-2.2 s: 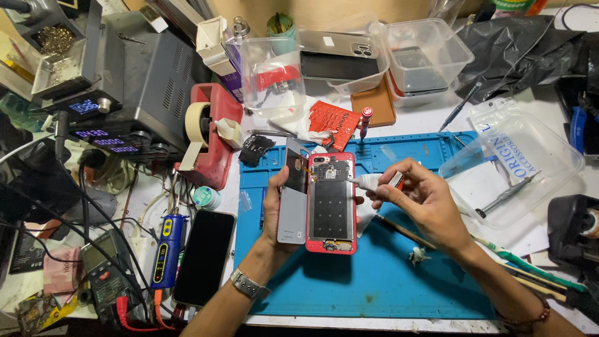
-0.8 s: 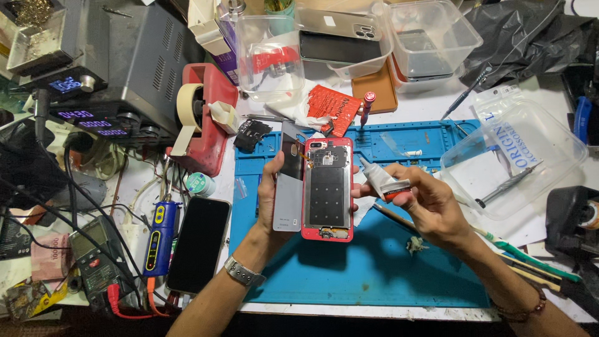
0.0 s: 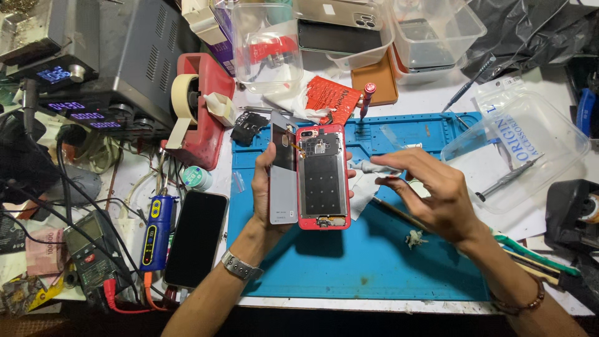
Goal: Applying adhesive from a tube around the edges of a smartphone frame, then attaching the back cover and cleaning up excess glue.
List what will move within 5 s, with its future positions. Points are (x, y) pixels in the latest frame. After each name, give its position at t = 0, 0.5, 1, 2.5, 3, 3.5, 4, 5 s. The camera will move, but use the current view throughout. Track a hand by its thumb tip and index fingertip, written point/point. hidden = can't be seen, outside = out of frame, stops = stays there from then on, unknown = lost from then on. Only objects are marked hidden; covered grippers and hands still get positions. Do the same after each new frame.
red smartphone body: (323, 177) (323, 178) (324, 179) (320, 177) (320, 176) (317, 173) (316, 173) (308, 166)
red phone back cover with grey inside: (283, 168) (283, 169) (285, 170) (281, 170) (280, 169) (277, 168) (276, 168) (268, 164)
small white adhesive tube: (376, 169) (376, 169) (374, 172) (370, 183) (369, 183) (367, 187) (365, 190) (361, 198)
left hand: (276, 138)/(333, 139) (271, 140)/(332, 139) (275, 139)/(333, 138) (266, 145)/(326, 137) (264, 142)/(327, 134) (262, 141)/(322, 133) (267, 140)/(317, 130) (250, 135)/(311, 125)
right hand: (384, 181)/(375, 163) (387, 181)/(376, 164) (387, 180)/(375, 175) (382, 192)/(370, 189) (384, 192)/(370, 191) (379, 195)/(367, 194) (379, 197)/(368, 197) (374, 200)/(363, 204)

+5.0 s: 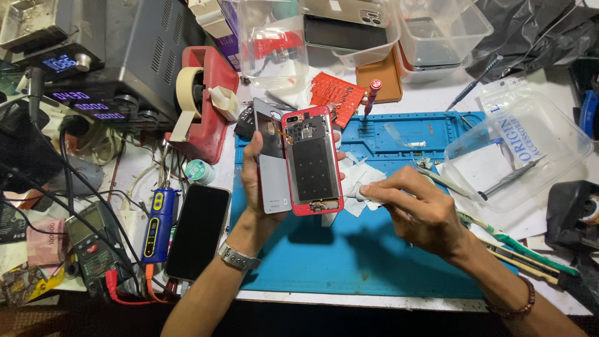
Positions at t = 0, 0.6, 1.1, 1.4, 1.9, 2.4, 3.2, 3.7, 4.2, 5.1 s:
red smartphone body: (313, 161) (309, 158) (310, 160) (310, 160) (313, 160) (316, 161) (320, 163) (324, 166) (326, 167) (334, 173)
red phone back cover with grey inside: (272, 157) (269, 156) (270, 156) (271, 157) (274, 157) (278, 159) (286, 163) (291, 165) (295, 166) (303, 173)
small white adhesive tube: (364, 194) (362, 197) (357, 203) (356, 204) (353, 206) (347, 208) (341, 211) (339, 214) (338, 213) (339, 209)
left hand: (256, 127)/(316, 120) (258, 125)/(314, 116) (256, 127)/(315, 118) (259, 129)/(315, 119) (260, 134)/(317, 122) (263, 137)/(315, 124) (275, 141)/(323, 125) (278, 143)/(326, 130) (281, 142)/(331, 133) (294, 148)/(341, 142)
right hand: (378, 196)/(366, 200) (374, 197)/(361, 204) (370, 204)/(359, 211) (370, 204)/(357, 212) (365, 205)/(353, 212) (360, 206)/(346, 213) (355, 211)/(339, 215) (354, 217)/(338, 221) (353, 212)/(336, 219) (357, 212)/(342, 217)

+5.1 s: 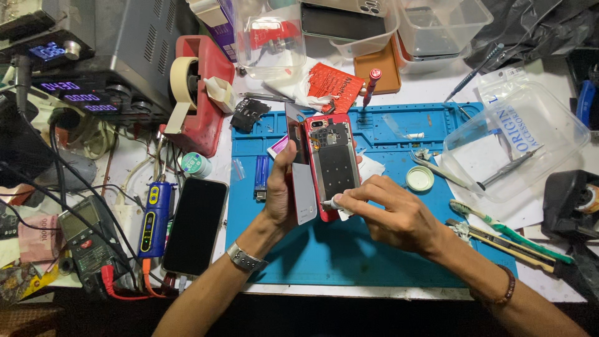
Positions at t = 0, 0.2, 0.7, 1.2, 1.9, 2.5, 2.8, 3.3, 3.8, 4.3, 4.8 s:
red smartphone body: (333, 166) (335, 168) (340, 172) (347, 176) (352, 182) (355, 185) (358, 187) (362, 191) (363, 192) (350, 180) (345, 177)
red phone back cover with grey inside: (301, 166) (303, 168) (308, 171) (314, 175) (320, 180) (324, 183) (325, 185) (330, 187) (331, 187) (311, 172) (306, 172)
small white adhesive tube: (338, 202) (338, 203) (342, 198) (345, 197) (350, 189) (354, 185) (356, 181) (360, 173) (362, 169) (414, 143) (387, 162)
left hand: (293, 140)/(340, 134) (294, 143)/(340, 136) (304, 152)/(344, 143) (315, 152)/(351, 156) (318, 157)/(340, 170) (320, 156)/(343, 173) (322, 157)/(344, 175) (326, 158)/(347, 180) (327, 157)/(348, 183) (313, 140)/(363, 145) (303, 149)/(351, 142)
right hand: (356, 205)/(341, 210) (356, 206)/(340, 209) (357, 201)/(341, 203) (360, 197)/(344, 201) (365, 189)/(352, 194) (366, 186)/(354, 189) (369, 184)/(356, 186) (373, 178)/(361, 179) (376, 175)/(361, 174) (419, 150)/(417, 141) (389, 167)/(384, 157)

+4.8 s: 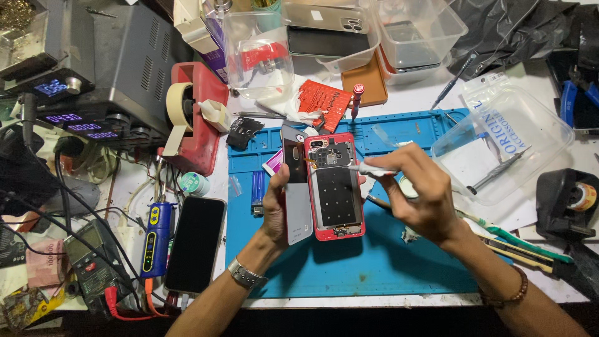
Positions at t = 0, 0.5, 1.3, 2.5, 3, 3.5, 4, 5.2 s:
red smartphone body: (334, 187) (329, 183) (322, 177) (336, 190) (331, 184) (324, 183) stops
red phone back cover with grey inside: (297, 184) (291, 182) (282, 178) (303, 189) (298, 184) (291, 181) (287, 179) (286, 178)
small white adhesive tube: (374, 170) (370, 169) (361, 175) (344, 179) (332, 188) (328, 214) (396, 151) (378, 147)
left hand: (291, 163)/(339, 153) (281, 152)/(333, 142) (267, 155)/(319, 137) (301, 174)/(323, 162) (297, 163)/(323, 162) (282, 168)/(334, 150) (272, 166)/(338, 157) (271, 166)/(338, 152)
right hand: (377, 175)/(371, 166) (382, 174)/(368, 172) (378, 183)/(362, 183) (354, 184)/(342, 182) (350, 190)/(332, 191) (354, 216)/(332, 211) (392, 162)/(418, 114) outside/(529, 69)

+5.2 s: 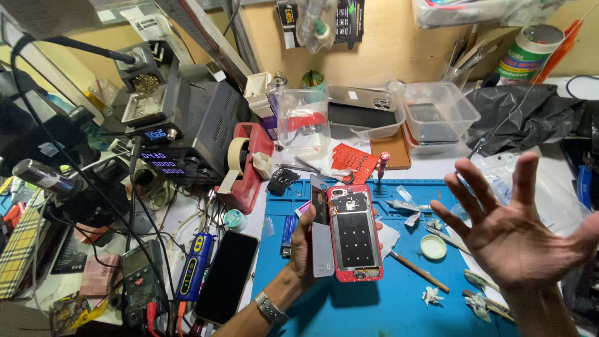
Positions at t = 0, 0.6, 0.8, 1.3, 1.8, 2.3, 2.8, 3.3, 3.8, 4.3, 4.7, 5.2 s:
red smartphone body: (354, 233) (353, 232) (357, 235) (349, 233) (342, 243) (346, 238) (344, 230) (351, 228) (352, 228) (351, 227) (347, 227) (346, 222)
red phone back cover with grey inside: (321, 226) (324, 227) (336, 228) (351, 229) (363, 225) (366, 223) (360, 220) (358, 222) (356, 223) (355, 223) (348, 226) (348, 220)
left hand: (311, 213)/(368, 209) (317, 218)/(363, 213) (337, 230)/(357, 201) (331, 216)/(348, 199) (325, 213)/(339, 209) (335, 220)/(343, 198) (337, 225)/(346, 201) (339, 226)/(348, 199) (338, 228)/(349, 197) (343, 229)/(351, 198) (333, 225)/(341, 201) (327, 219)/(334, 197)
right hand: (598, 218)/(525, 158) (397, 239)/(390, 232) (353, 282)/(336, 257) (373, 245)/(370, 229) (354, 261)/(379, 214) (362, 252)/(376, 212) (360, 254)/(363, 213) (354, 260)/(359, 216) (351, 262)/(355, 218) (349, 265)/(353, 218) (345, 289)/(358, 223) (381, 263)/(378, 243)

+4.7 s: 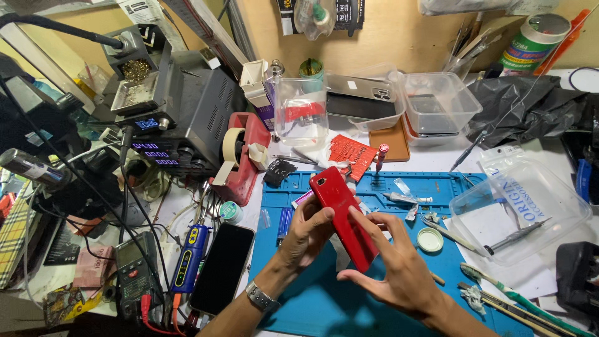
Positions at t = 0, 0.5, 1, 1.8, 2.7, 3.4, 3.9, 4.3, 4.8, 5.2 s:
red smartphone body: (345, 218) (345, 213) (371, 211) (375, 234) (380, 233) (379, 226) (373, 233) (369, 233) (380, 239) (370, 241)
red phone back cover with grey inside: (346, 217) (346, 211) (371, 206) (377, 215) (398, 197) (379, 213) (371, 223) (375, 212) (387, 218) (372, 237)
left hand: (332, 216)/(340, 191) (325, 210)/(333, 187) (339, 221)/(344, 205) (359, 240)/(359, 219) (371, 243)/(378, 234) (348, 228)/(354, 219) (357, 241)/(362, 225) (355, 231)/(361, 214) (376, 256)/(382, 236) (360, 255)/(378, 242)
right hand: (342, 280)/(357, 214) (379, 255)/(377, 235) (409, 228)/(402, 208) (391, 238)/(388, 224) (409, 223)/(409, 214) (412, 229)/(414, 216) (399, 241)/(392, 224) (385, 240)/(378, 221) (405, 241)/(406, 227) (391, 253)/(391, 226)

